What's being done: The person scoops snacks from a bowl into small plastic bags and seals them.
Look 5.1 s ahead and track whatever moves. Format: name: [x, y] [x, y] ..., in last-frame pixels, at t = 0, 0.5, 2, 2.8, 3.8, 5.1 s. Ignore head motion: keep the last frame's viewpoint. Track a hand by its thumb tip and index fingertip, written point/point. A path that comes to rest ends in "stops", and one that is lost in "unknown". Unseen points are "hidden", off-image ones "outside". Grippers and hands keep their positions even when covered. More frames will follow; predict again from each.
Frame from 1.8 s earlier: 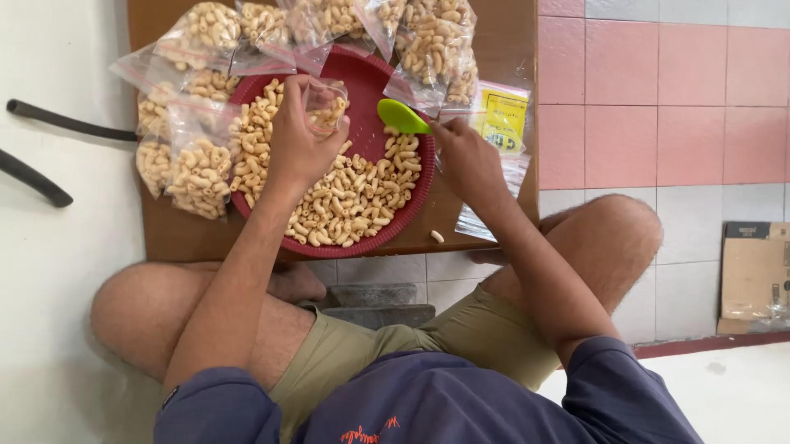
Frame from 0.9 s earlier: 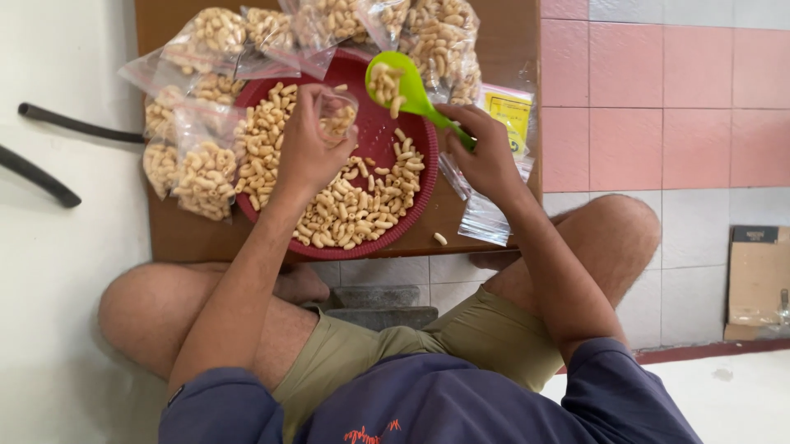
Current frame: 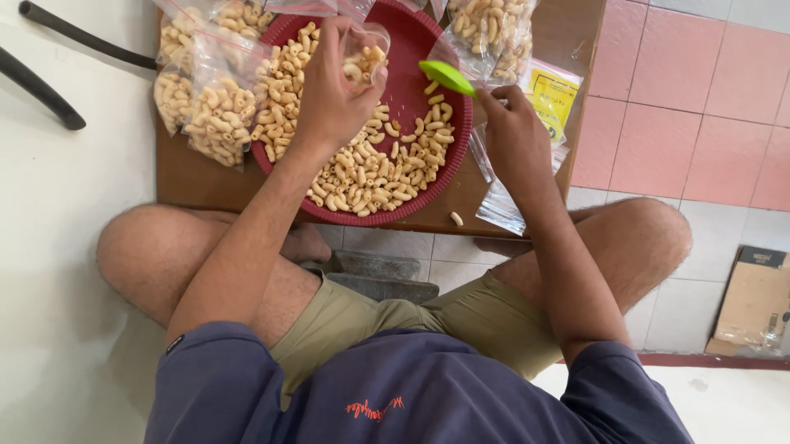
green plastic spoon: [454, 80] [418, 129] [403, 143] [440, 67] [436, 82] [444, 92]
small clear zip bag: [364, 59] [364, 62] [367, 62] [379, 76] [351, 49] [362, 56]
left hand: [381, 71]/[361, 36] [379, 73]/[362, 39] [384, 76]/[364, 43] [398, 98]/[380, 55] [370, 55]/[345, 4] [376, 60]/[372, 30]
right hand: [492, 116]/[478, 89] [457, 145]/[438, 128] [447, 157]/[424, 140] [475, 104]/[468, 79] [471, 123]/[458, 94] [479, 122]/[466, 97]

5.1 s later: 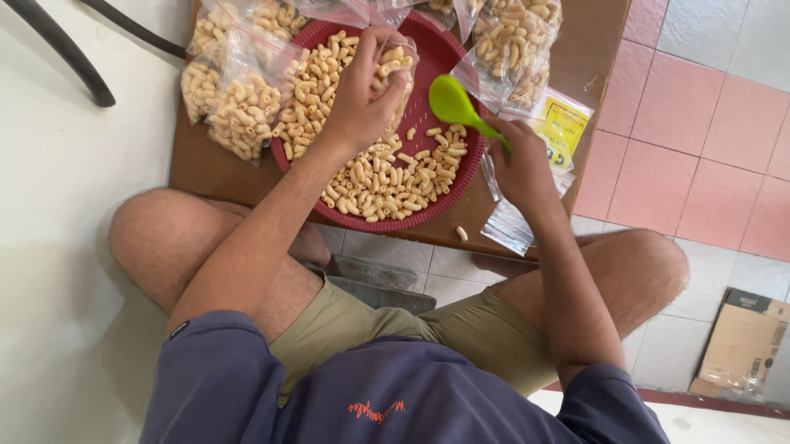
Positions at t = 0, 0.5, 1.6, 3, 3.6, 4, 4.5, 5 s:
green plastic spoon: [463, 110] [421, 102] [464, 121] [452, 74] [467, 70] [464, 103] [485, 100] [485, 100]
small clear zip bag: [393, 68] [373, 64] [387, 76] [388, 73] [385, 74] [384, 69] [438, 120] [427, 127]
left hand: [405, 73]/[405, 45] [401, 93]/[377, 33] [397, 99]/[389, 48] [398, 99]/[386, 57] [400, 100]/[386, 57] [400, 80]/[388, 39] [463, 161]/[434, 77] [443, 157]/[420, 90]
right hand: [494, 142]/[483, 117] [454, 132]/[443, 113] [483, 143]/[471, 129] [473, 132]/[470, 101] [488, 125]/[485, 96] [471, 145]/[469, 120] [420, 164]/[447, 102] [427, 166]/[413, 167]

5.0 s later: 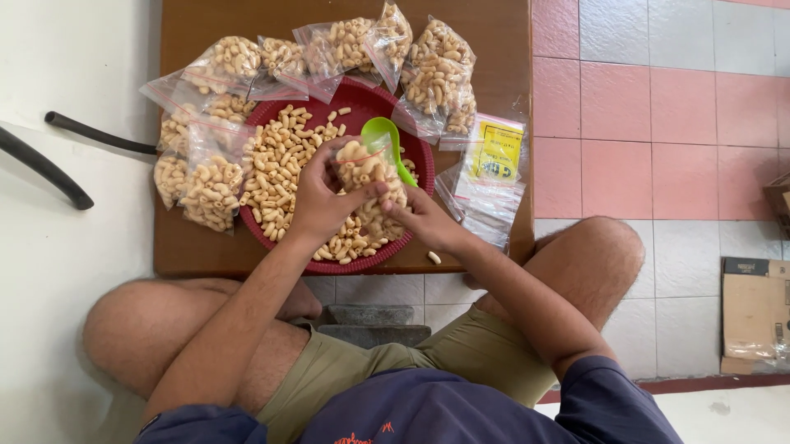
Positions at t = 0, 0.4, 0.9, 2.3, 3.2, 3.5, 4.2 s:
left hand: [389, 194]/[358, 143] [375, 185]/[352, 164] [369, 181]/[352, 168] [377, 199]/[355, 175] [377, 196]/[358, 177] [373, 185]/[360, 178] [370, 183]/[362, 180]
right hand: [375, 205]/[365, 209] [367, 193]/[360, 210] [362, 184]/[360, 209] [373, 192]/[371, 195] [374, 181]/[378, 198] [382, 177]/[373, 191] [380, 181]/[374, 190]

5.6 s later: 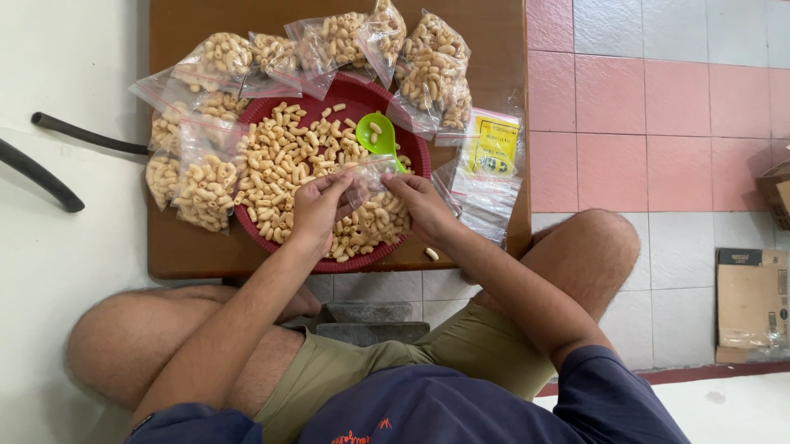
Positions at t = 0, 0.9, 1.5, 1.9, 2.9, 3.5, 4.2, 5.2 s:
small clear zip bag: [373, 189] [372, 178] [385, 177] [386, 184] [388, 186] [383, 174] [371, 171] [305, 134]
left hand: [350, 175]/[350, 180] [349, 162]/[345, 159] [372, 165]/[375, 166] [379, 173]/[384, 174] [381, 177]/[384, 178] [358, 154]/[360, 157] [351, 155]/[354, 159] [274, 141]/[275, 137]
right hand: [380, 173]/[379, 189] [388, 163]/[386, 182] [391, 172]/[395, 157] [390, 175]/[391, 173] [390, 176]/[392, 175] [404, 159]/[408, 159] [410, 154]/[416, 154] [375, 137]/[374, 126]

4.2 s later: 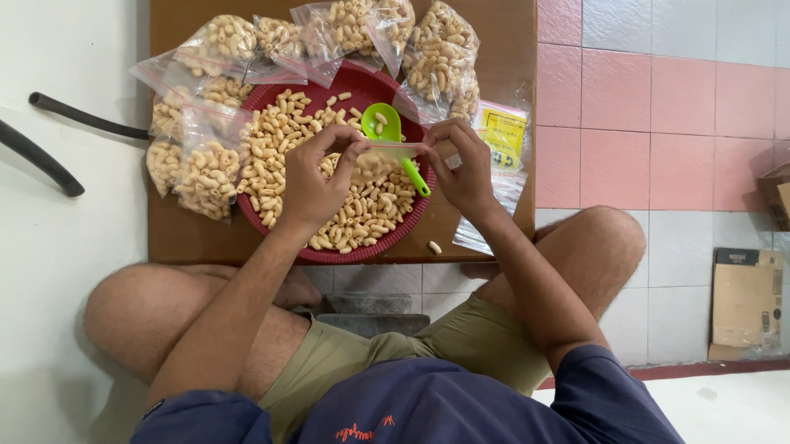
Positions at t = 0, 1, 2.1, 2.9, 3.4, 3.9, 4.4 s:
small clear zip bag: [386, 163] [369, 93] stops
left hand: [359, 145]/[362, 148] [282, 129]/[282, 124] [334, 130]/[327, 125] [368, 158]/[365, 147] [360, 150]/[357, 144] [357, 151]/[354, 142] [407, 215]/[418, 198]
right hand: [419, 144]/[425, 145] [384, 126]/[383, 115] [494, 181]/[490, 181] [508, 182]/[505, 176] [445, 190]/[461, 162] [488, 194]/[503, 169] [453, 168]/[433, 156]

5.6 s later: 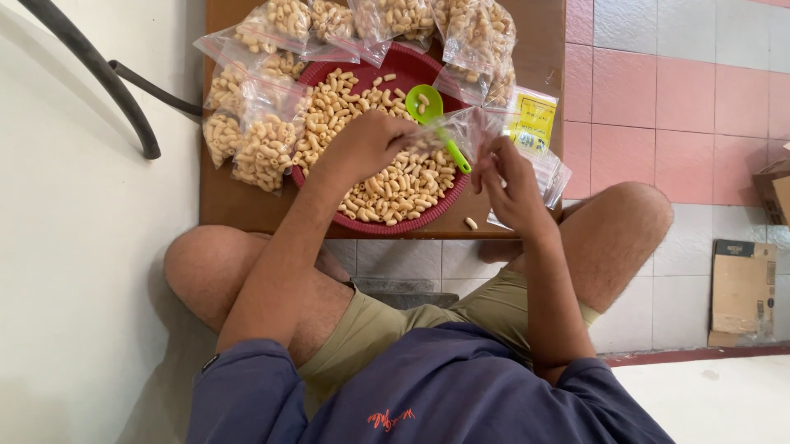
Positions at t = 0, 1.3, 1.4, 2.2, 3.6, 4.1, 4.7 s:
green plastic spoon: [432, 120] [432, 120] [432, 120] [428, 128] [426, 105] [440, 90] [448, 78]
small clear zip bag: [457, 131] [413, 118] [400, 105] [387, 93] [384, 82] stops
left hand: [406, 148]/[417, 145] [424, 137]/[414, 89] [411, 119]/[402, 83] [401, 99]/[370, 51] [408, 88]/[367, 34] [400, 108]/[374, 74] [397, 95]/[373, 69]
right hand: [486, 162]/[479, 163] [470, 129]/[455, 120] [471, 116]/[463, 104] [451, 145]/[441, 127] [449, 129]/[444, 111] [465, 119]/[460, 98] [473, 118]/[464, 93]

